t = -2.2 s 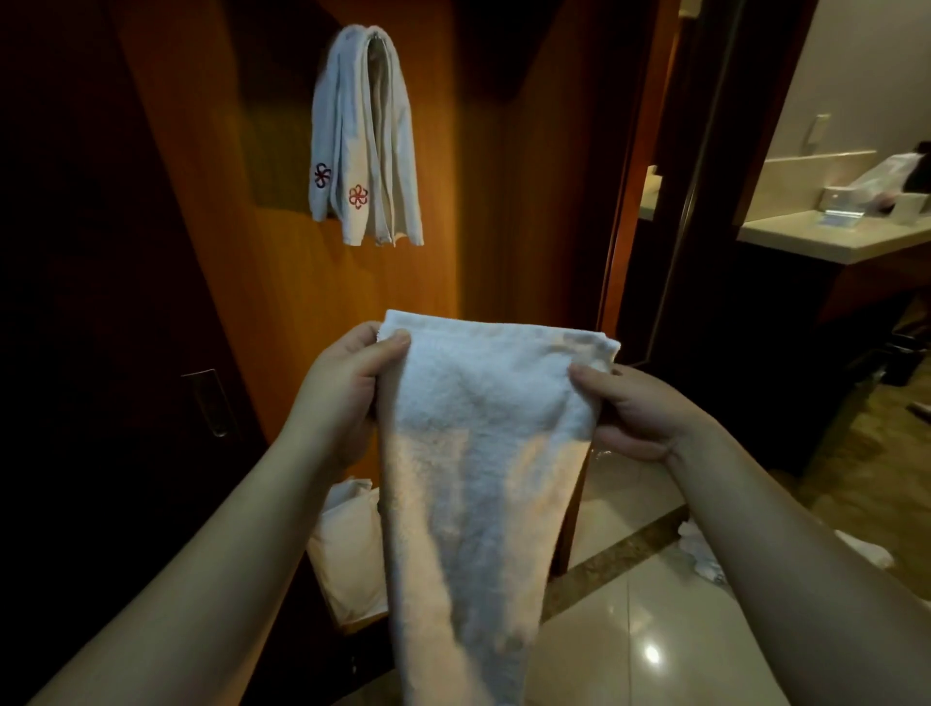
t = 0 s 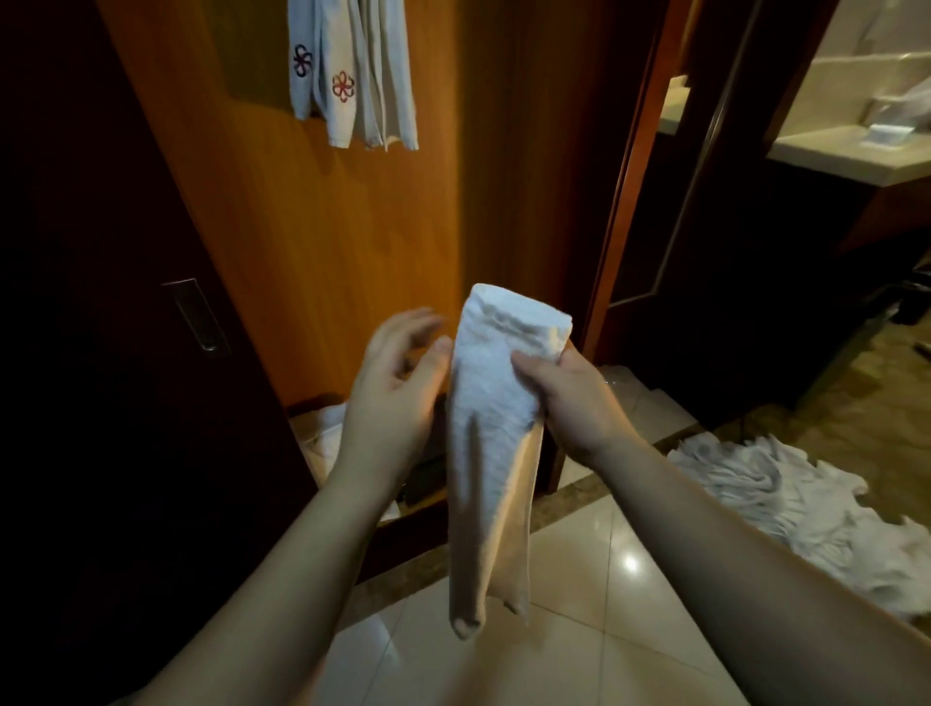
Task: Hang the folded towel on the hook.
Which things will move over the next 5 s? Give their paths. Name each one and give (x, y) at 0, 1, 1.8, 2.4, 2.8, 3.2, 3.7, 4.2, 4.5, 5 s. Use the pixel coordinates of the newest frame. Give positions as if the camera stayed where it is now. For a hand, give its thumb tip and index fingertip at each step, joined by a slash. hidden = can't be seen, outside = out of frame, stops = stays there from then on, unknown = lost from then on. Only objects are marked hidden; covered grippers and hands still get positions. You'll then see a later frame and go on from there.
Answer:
white towel with pale flower emblem: (492, 444) (460, 388) (473, 357) (490, 361) (490, 349) (479, 353) (504, 354) (496, 364) (501, 372) (514, 369)
left hand: (453, 337)/(455, 312) (464, 256)/(465, 250) (434, 184)/(445, 176) (484, 166)/(504, 166) (485, 137)/(497, 138) (465, 132)/(460, 134) (480, 141)/(468, 149) (494, 150)/(472, 157) (478, 129)/(453, 138) (469, 135)/(441, 146)
right hand: (505, 356)/(501, 336) (488, 371)/(513, 343) (509, 302)/(509, 277) (543, 349)/(487, 324) (535, 313)/(499, 283) (523, 296)/(496, 295) (550, 275)/(488, 303) (514, 370)/(495, 366) (510, 427)/(487, 398) (526, 408)/(503, 405)

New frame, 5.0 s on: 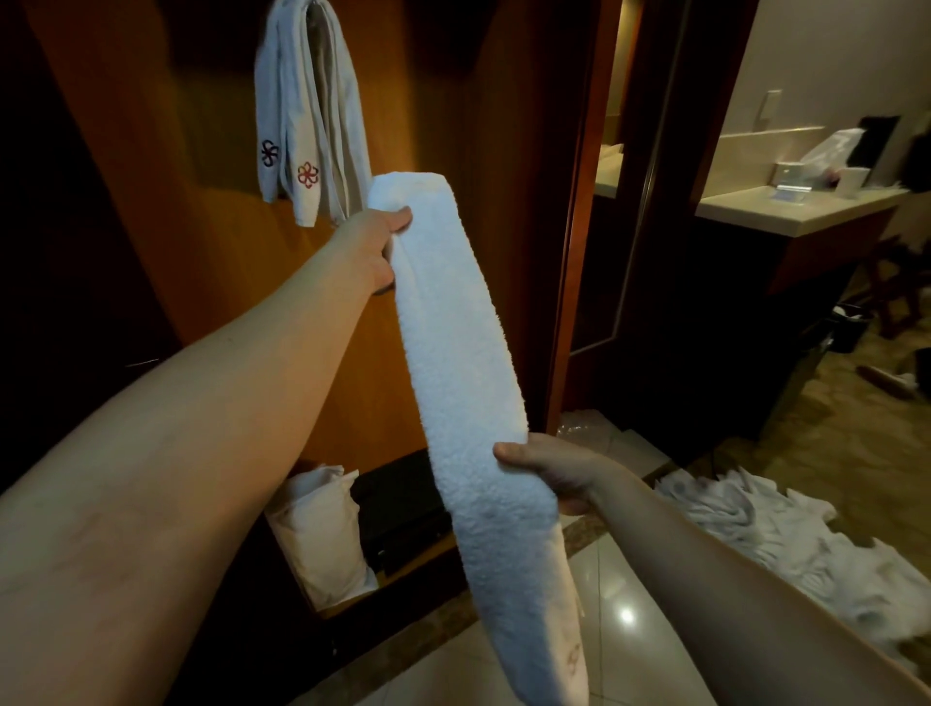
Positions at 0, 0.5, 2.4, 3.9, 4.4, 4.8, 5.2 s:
white towel with pale flower emblem: (477, 429) (481, 411) (320, 78) outside outside outside (268, 8)
left hand: (422, 221)/(398, 230) (430, 284)/(459, 329) (247, 97)/(309, 127) outside outside (242, 34)/(271, 64) (232, 119)/(254, 147)
right hand: (488, 469)/(470, 464) (505, 352)/(474, 368) (383, 41)/(408, 84) outside outside (350, 39)/(335, 49) (377, 94)/(372, 118)

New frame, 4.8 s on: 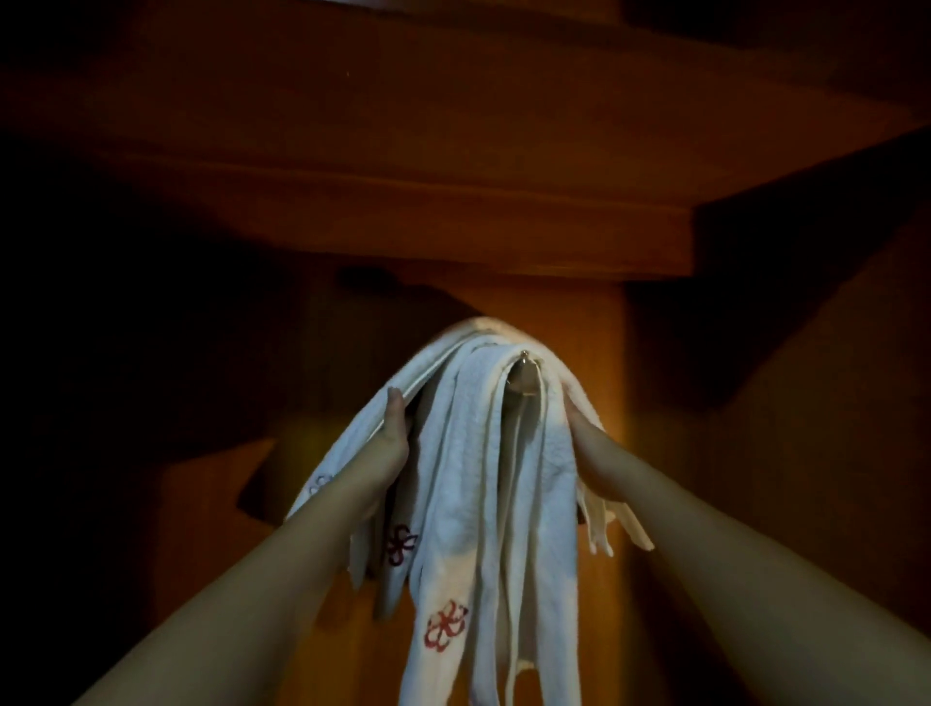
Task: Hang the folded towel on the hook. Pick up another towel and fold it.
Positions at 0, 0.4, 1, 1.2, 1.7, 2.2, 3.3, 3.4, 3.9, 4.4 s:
white towel with pale flower emblem: (465, 330) (446, 361) (394, 499) (394, 499) (394, 499) hidden hidden hidden hidden hidden
left hand: (403, 385)/(436, 409) (348, 503)/(377, 525) (410, 681)/(427, 687) outside unknown
right hand: (556, 385)/(531, 396) (595, 467)/(570, 483) (664, 628)/(619, 651) outside unknown

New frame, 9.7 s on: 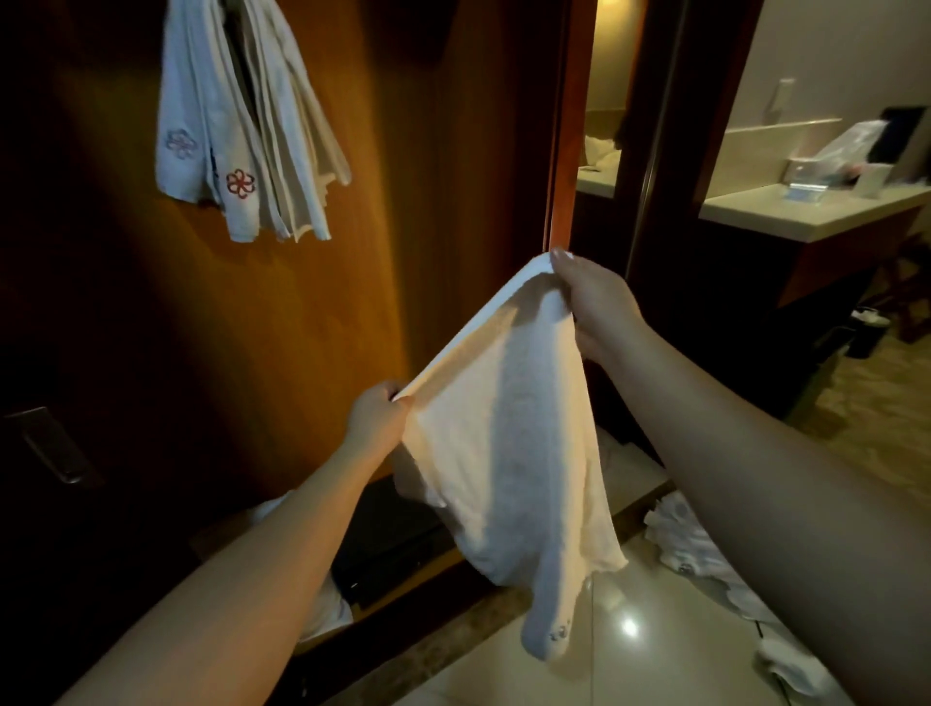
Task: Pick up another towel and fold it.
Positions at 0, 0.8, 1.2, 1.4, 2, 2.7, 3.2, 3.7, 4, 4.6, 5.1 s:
white towel with small dark emblem: (509, 429) (482, 456) (463, 494) (456, 521) (490, 582) (543, 567) (603, 528) (666, 517) (669, 511) (612, 472) (603, 464)
left hand: (406, 396)/(414, 391) (311, 405)/(307, 400) (291, 399)/(308, 404) (309, 432)/(315, 442) (458, 453)/(466, 442) (507, 433)/(517, 415) (587, 405)/(604, 404) (565, 478)/(551, 451) (525, 447)/(526, 426) (498, 367)/(489, 356) (501, 292)/(490, 303)
right hand: (549, 250)/(552, 256) (591, 318)/(603, 306) (602, 349)/(597, 354) (582, 404)/(569, 420) (498, 443)/(475, 432) (519, 430)/(519, 392) (610, 408)/(597, 365) (682, 358)/(657, 335) (716, 336)/(698, 318) (690, 315)/(672, 328) (708, 255)/(680, 266)

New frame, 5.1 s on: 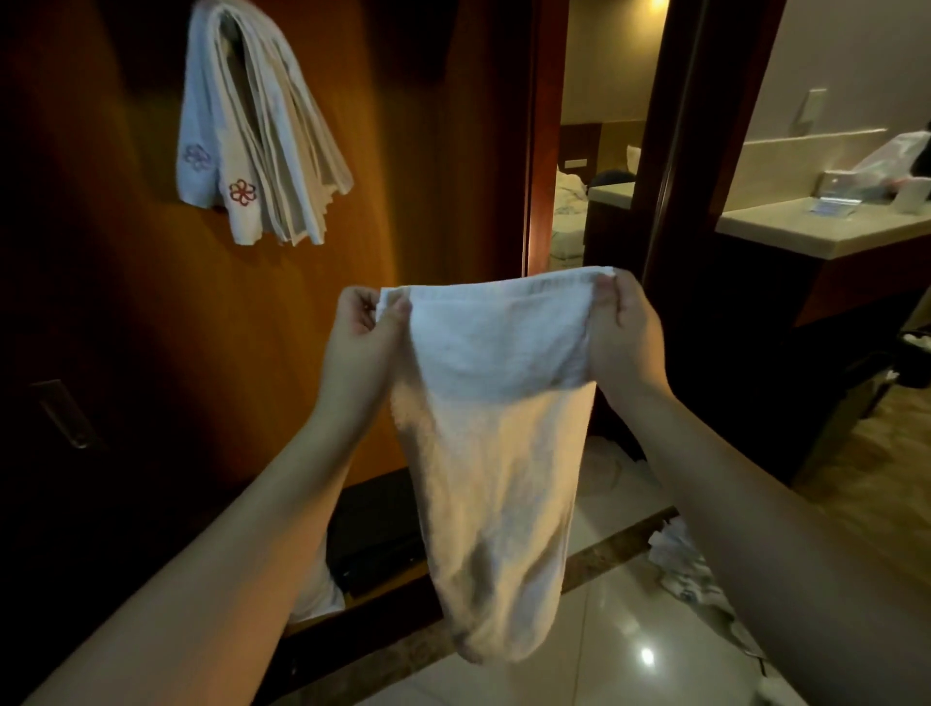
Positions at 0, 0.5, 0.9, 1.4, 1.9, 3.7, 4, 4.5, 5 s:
white towel with small dark emblem: (495, 459) (488, 461) (467, 472) (475, 423) (471, 498) (507, 562) (525, 497) (538, 474) (481, 406)
left hand: (407, 294)/(400, 303) (391, 286)/(389, 293) (397, 308)/(397, 317) (354, 306)/(410, 317) (418, 392)/(428, 402) (520, 458)/(529, 471) (493, 425)/(472, 385) (521, 366)/(522, 366) (471, 216)/(451, 223)
right hand: (608, 266)/(581, 275) (583, 274)/(560, 277) (544, 400)/(521, 404) (537, 329)/(501, 334) (534, 394)/(527, 400) (493, 505)/(491, 485) (529, 409)/(514, 400) (553, 313)/(526, 299) (500, 384)/(487, 372)

